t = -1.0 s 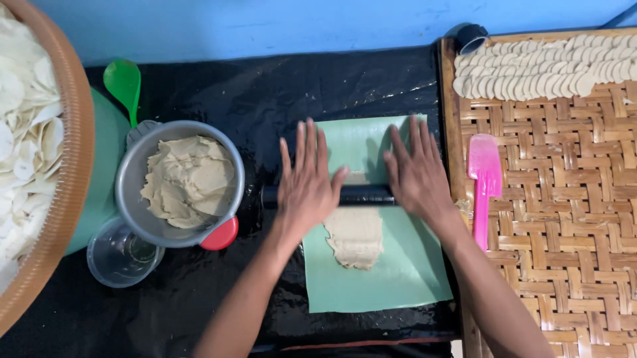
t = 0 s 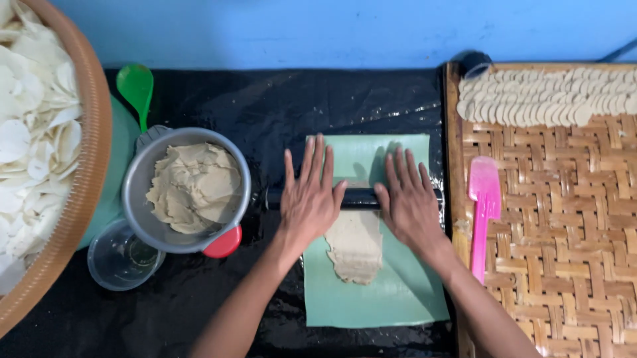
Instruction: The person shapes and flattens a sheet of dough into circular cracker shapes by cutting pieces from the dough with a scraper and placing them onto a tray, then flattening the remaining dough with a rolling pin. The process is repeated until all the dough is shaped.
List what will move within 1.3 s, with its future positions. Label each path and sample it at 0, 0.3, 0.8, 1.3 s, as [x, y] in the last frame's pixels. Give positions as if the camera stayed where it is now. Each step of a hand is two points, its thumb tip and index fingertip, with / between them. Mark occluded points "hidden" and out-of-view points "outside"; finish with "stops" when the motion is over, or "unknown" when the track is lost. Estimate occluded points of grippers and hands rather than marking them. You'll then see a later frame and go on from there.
black rolling pin: [355, 198] [357, 161] [354, 213] [357, 200]
light green plastic sheet: [373, 232] [373, 207] [371, 250] [373, 251]
flattened sheet of dough: [355, 235] [355, 207] [354, 248] [356, 249]
left hand: [346, 183]/[327, 145] [348, 131]/[325, 92] [325, 230]/[336, 205] [346, 199]/[330, 167]
right hand: [378, 186]/[391, 154] [381, 130]/[387, 101] [380, 192]/[395, 160] [382, 198]/[393, 166]

